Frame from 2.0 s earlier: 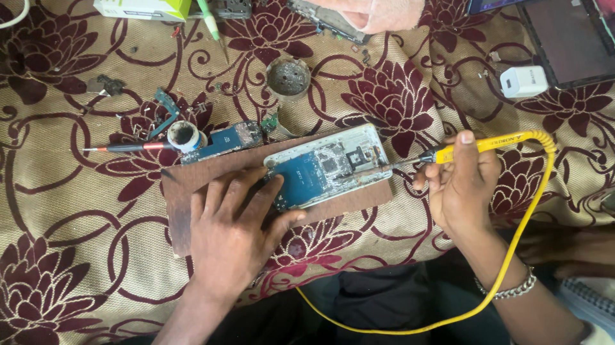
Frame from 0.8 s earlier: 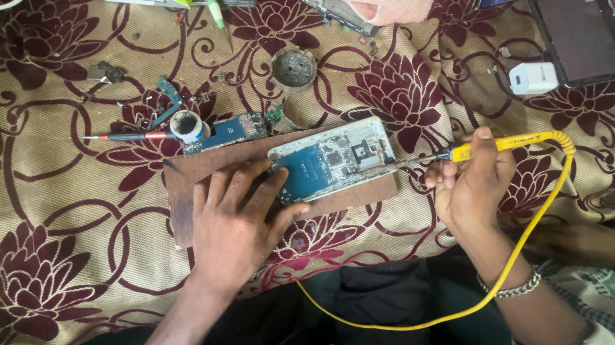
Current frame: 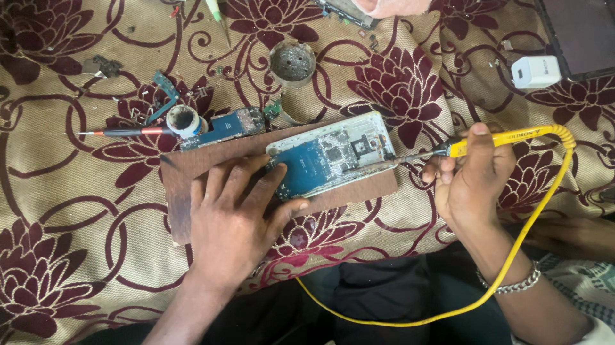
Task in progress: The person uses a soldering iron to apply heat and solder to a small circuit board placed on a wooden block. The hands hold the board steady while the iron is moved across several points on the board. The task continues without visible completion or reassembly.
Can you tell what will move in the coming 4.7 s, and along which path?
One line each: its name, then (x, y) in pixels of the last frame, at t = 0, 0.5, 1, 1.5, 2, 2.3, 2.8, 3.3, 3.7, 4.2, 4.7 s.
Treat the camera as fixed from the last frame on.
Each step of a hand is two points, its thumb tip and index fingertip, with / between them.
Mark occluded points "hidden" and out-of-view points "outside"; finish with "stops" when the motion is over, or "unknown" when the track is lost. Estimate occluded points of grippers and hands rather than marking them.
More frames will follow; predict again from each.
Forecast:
yellow soldering iron: (458, 149) (453, 147) (449, 135) (442, 134) (440, 134) (442, 134) (462, 144) (465, 147) stops
right hand: (483, 125)/(464, 139) (481, 124)/(462, 136) (481, 127)/(457, 121) (473, 132)/(452, 124) (465, 129)/(450, 124) (471, 129)/(452, 123) (493, 122)/(466, 135) (494, 124)/(473, 140) (491, 124)/(475, 143) (491, 125)/(479, 143) (488, 125)/(480, 139)

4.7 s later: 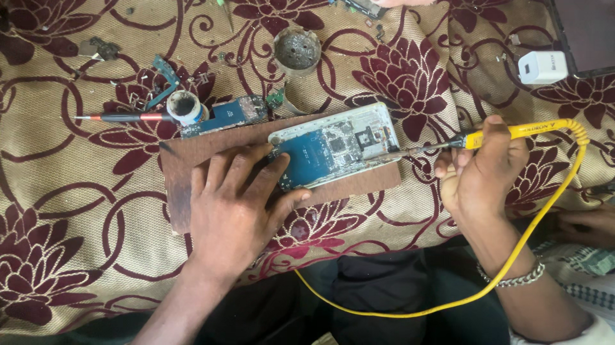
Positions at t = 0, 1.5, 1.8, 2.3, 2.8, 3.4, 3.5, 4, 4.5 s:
yellow soldering iron: (474, 140) (463, 139) (464, 135) (453, 125) (448, 125) (471, 138) stops
right hand: (496, 117)/(487, 132) (489, 115)/(469, 131) (498, 116)/(468, 132) (483, 123)/(461, 118) (480, 122)/(456, 120) (504, 116)/(475, 129) (505, 117)/(479, 130) (499, 119)/(484, 136) (501, 117)/(485, 134)

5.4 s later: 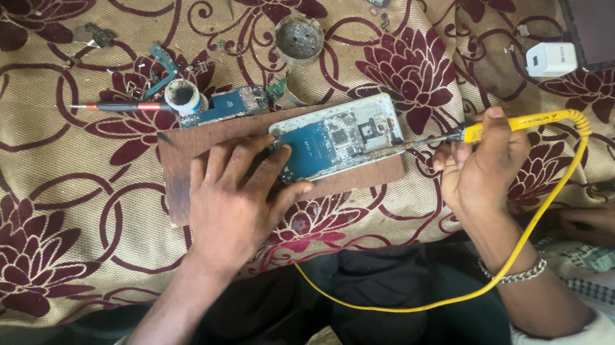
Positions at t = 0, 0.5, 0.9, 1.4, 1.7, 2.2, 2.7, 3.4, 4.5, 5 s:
yellow soldering iron: (472, 133) (468, 132) (466, 132) (467, 124) (458, 117) (454, 119) (475, 128) stops
right hand: (500, 109)/(482, 123) (494, 108)/(476, 125) (490, 108)/(472, 125) (504, 107)/(470, 129) (495, 111)/(467, 109) (488, 112)/(462, 111) (514, 108)/(481, 128) (508, 110)/(487, 134) (511, 107)/(488, 126) (510, 106)/(483, 127)

